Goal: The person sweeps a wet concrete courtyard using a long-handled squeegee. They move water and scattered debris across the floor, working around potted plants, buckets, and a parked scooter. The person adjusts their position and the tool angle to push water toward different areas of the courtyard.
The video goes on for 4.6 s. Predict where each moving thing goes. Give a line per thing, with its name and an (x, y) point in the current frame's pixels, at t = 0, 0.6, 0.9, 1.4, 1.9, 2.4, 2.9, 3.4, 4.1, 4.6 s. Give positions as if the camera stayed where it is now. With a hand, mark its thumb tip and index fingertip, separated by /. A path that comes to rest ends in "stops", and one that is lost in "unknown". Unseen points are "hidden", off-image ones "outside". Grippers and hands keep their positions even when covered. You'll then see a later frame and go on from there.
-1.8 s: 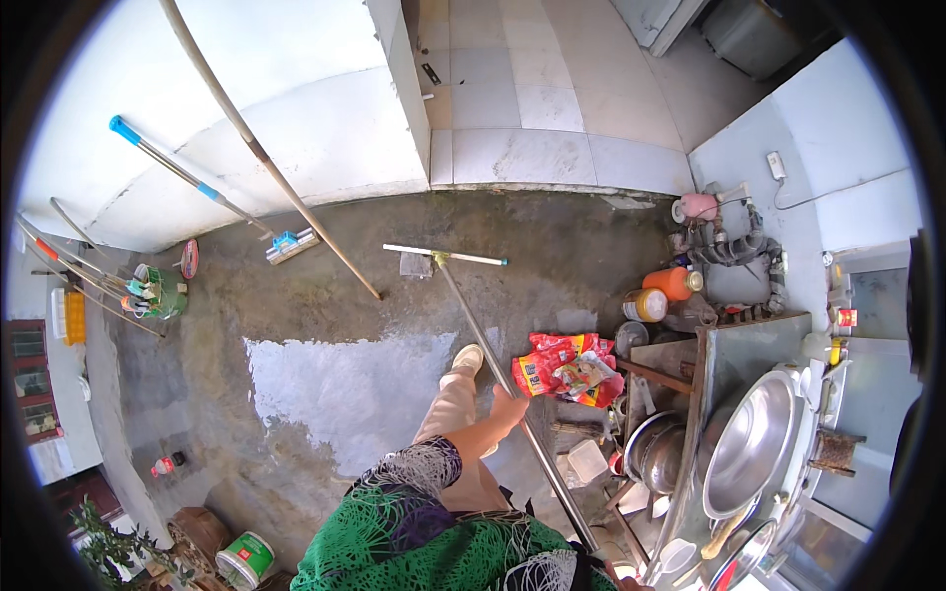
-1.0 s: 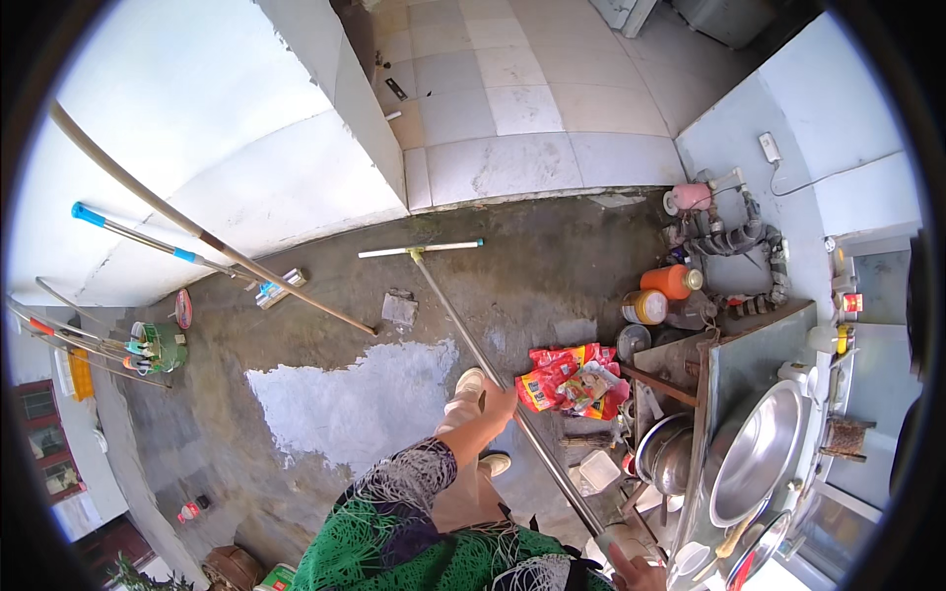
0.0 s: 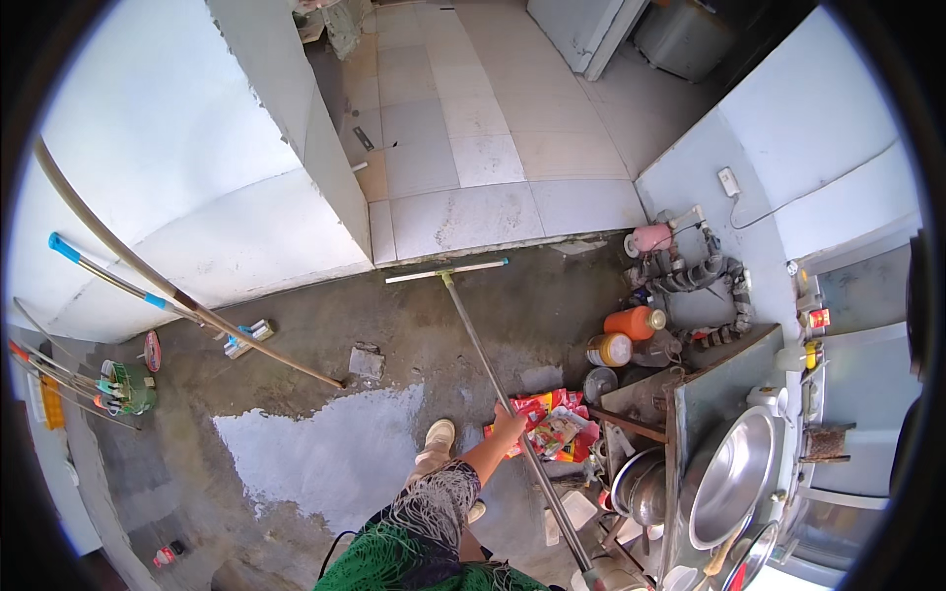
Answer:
long-handled floor squeegee: (489, 369) (452, 473) (464, 513) (485, 513) (442, 548) (418, 571) outside (370, 543) (307, 543) (304, 457)
small grey square scrap of debris: (365, 362) (365, 362) (365, 362) (365, 362) (365, 362) (365, 362) (322, 484) (291, 507) stops
left hand: (523, 414)/(509, 406) (498, 489)/(482, 485) (512, 525)/(495, 520) (536, 534)/(522, 523) (479, 584)/(464, 571) outside/(452, 590) outside (436, 555)/(421, 548) (374, 549)/(369, 547) (373, 474)/(370, 471)
right hand: outside/(600, 585) outside outside outside outside outside outside outside outside outside

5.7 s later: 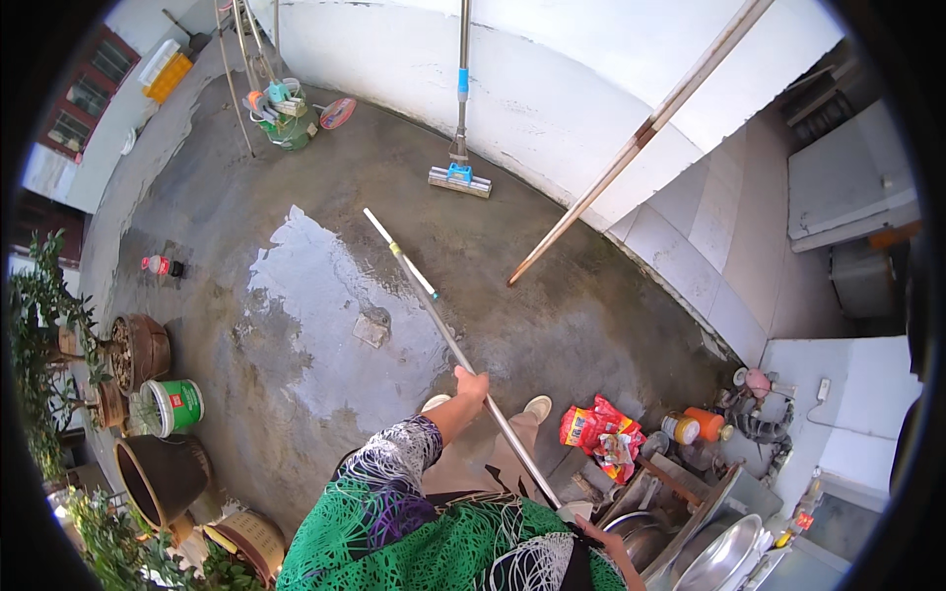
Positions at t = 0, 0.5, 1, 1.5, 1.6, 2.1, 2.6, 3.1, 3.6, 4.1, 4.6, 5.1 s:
long-handled floor squeegee: (445, 331) (477, 349) (453, 348) (512, 430) (529, 435) (459, 317) (463, 401) (468, 501) (381, 395) (399, 480) (450, 570) (371, 513)
left hand: (484, 375)/(468, 372) (533, 379)/(515, 380) (527, 333)/(523, 334) (537, 378)/(540, 380) (550, 381)/(551, 381) (483, 252)/(487, 264) (484, 332)/(493, 339) (475, 448)/(482, 451) (414, 323)/(423, 334) (407, 394)/(418, 400) (444, 517)/(452, 519) (373, 451)/(384, 457)
right hand: (580, 543)/(577, 518) (674, 471)/(662, 451) (735, 336)/(722, 338) (667, 248)/(643, 246) (661, 247)/(636, 249) (654, 139)/(627, 132) (646, 199)/(627, 197) (528, 375)/(508, 373) (557, 245)/(539, 236) (454, 307)/(456, 302) (413, 497)/(406, 493) (371, 425)/(366, 413)

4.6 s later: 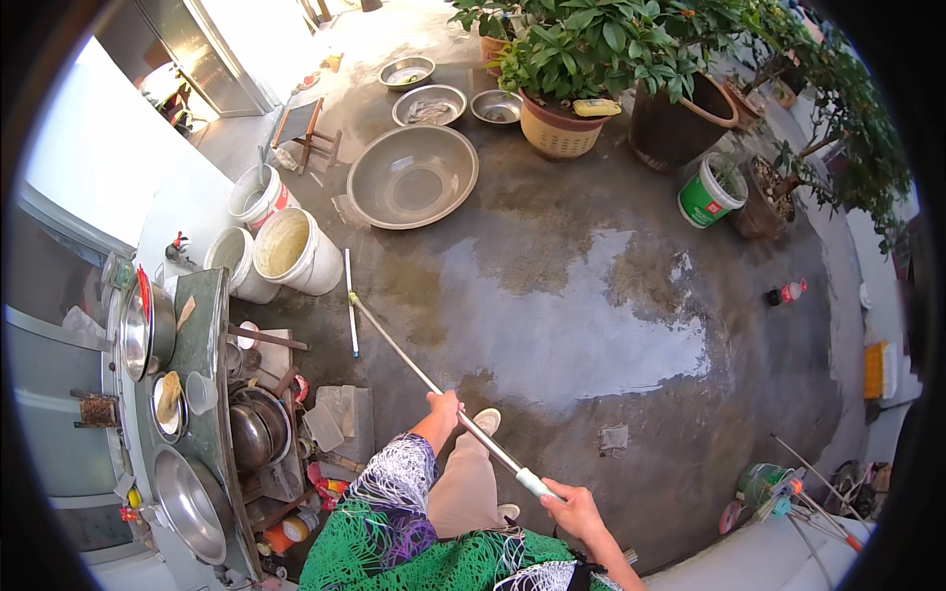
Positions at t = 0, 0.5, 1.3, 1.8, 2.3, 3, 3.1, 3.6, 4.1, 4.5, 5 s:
long-handled floor squeegee: (411, 363) (533, 370) (573, 273) (571, 240) (672, 313) (648, 170) (654, 175) (675, 232) (711, 272) (673, 171) (662, 148)
left hand: (454, 390)/(445, 392) (578, 444)/(563, 441) (601, 335)/(587, 334) (595, 311)/(581, 308) (682, 391)/(669, 385) (647, 232)/(640, 232) (644, 220)/(638, 222) (667, 297)/(655, 289) (696, 351)/(687, 340) (664, 227)/(658, 224) (648, 192)/(642, 190)
right hand: (543, 501)/(545, 483) (626, 571)/(628, 557) (678, 458)/(678, 440) (667, 405)/(665, 399) (712, 497)/(705, 496) (715, 278)/(709, 278) (715, 258)/(711, 260) (727, 358)/(720, 358) (755, 378)/(747, 380) (733, 266)/(729, 269) (705, 215)/(700, 220)

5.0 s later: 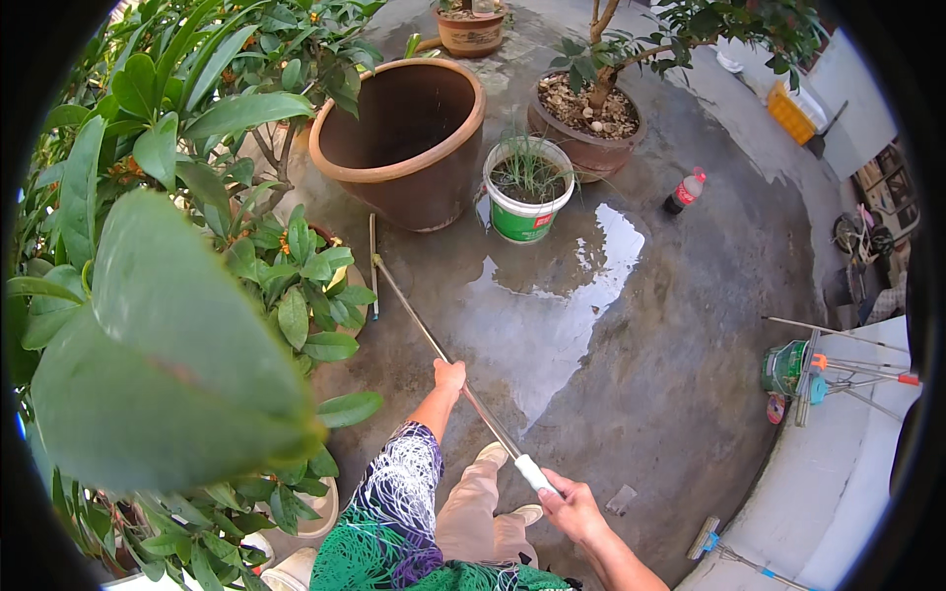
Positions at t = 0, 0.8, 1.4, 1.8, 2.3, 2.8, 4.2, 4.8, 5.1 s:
long-handled floor squeegee: (424, 328) (587, 444) (658, 479) (631, 524) (671, 532) (736, 466) outside (748, 504) (739, 462)
small grey square scrap of debris: (622, 499) (622, 499) (622, 499) (622, 499) (622, 499) (622, 499) (622, 499) (837, 529) (814, 476)
left hand: (459, 363)/(452, 365) (613, 498)/(594, 493) (668, 519)/(653, 516) (651, 553)/(642, 553) (683, 556)/(681, 560) (711, 504)/(709, 508) outside (669, 487)/(669, 486) (680, 437)/(681, 439)
right hand: (541, 495)/(540, 474) outside outside outside outside outside unknown

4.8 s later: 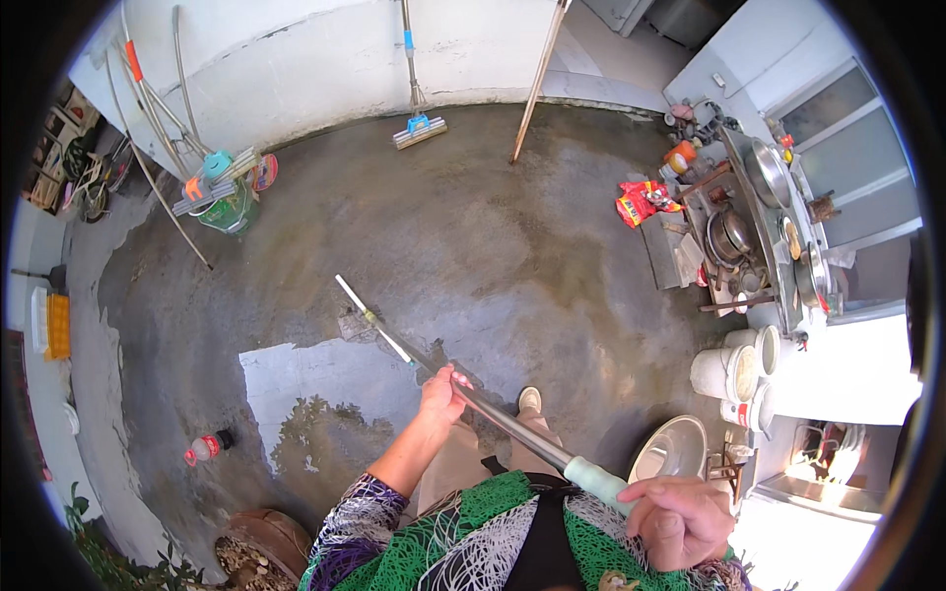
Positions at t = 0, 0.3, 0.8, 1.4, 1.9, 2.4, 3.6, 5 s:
long-handled floor squeegee: (417, 356) (382, 371) (575, 275) (549, 257) (666, 194) (715, 192) (711, 141) (682, 176)
small grey square scrap of debris: (355, 325) (312, 357) (254, 369) stops
left hand: (451, 365)/(451, 372) (397, 365)/(399, 370) (568, 295)/(567, 306) (510, 284)/(511, 287) (631, 256)/(636, 258) (691, 259)/(692, 260) (712, 182)/(710, 182) (697, 199)/(691, 204)
right hand: (650, 516)/(652, 485) (589, 442)/(578, 428) (722, 495)/(714, 484) (721, 313)/(716, 299) (844, 261)/(830, 260) (851, 282)/(845, 279) (727, 185)/(731, 185) (818, 226)/(806, 214)

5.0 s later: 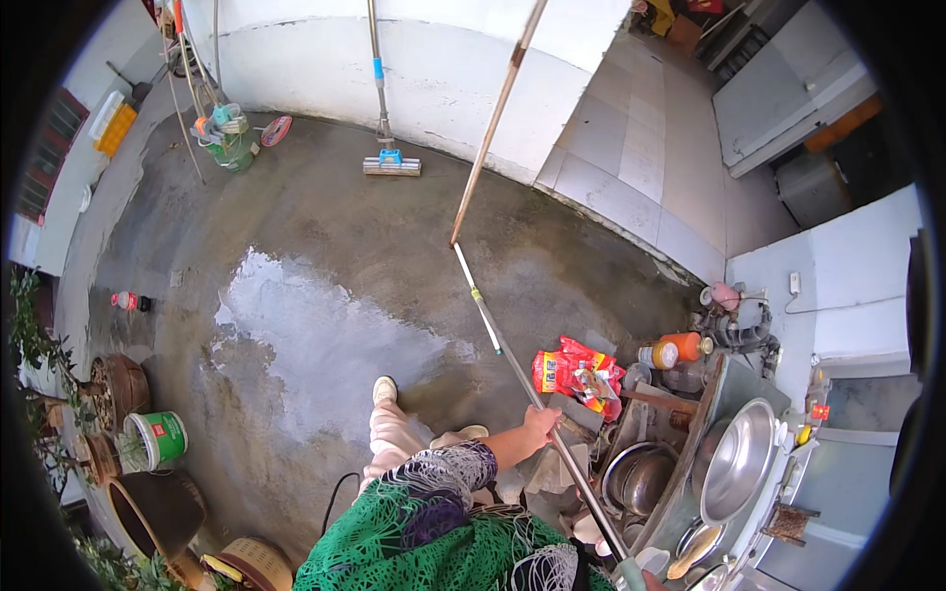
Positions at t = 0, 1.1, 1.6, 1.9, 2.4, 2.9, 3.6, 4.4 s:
long-handled floor squeegee: (517, 372) (296, 309) (269, 259) (250, 238) (192, 207) (230, 143) (277, 115) (217, 166)
left hand: (561, 410)/(550, 409) (372, 331)/(360, 340) (337, 265)/(330, 277) (321, 239)/(317, 255) (243, 201)/(244, 217) (279, 147)/(291, 149) (331, 119)/(328, 127) (266, 167)/(263, 175)
right hand: outside/(644, 578) (455, 444)/(459, 425) (380, 271)/(381, 277) (334, 212)/(339, 227) (225, 164)/(229, 177) (241, 73)/(261, 79) (306, 85)/(312, 74) (266, 130)/(269, 137)

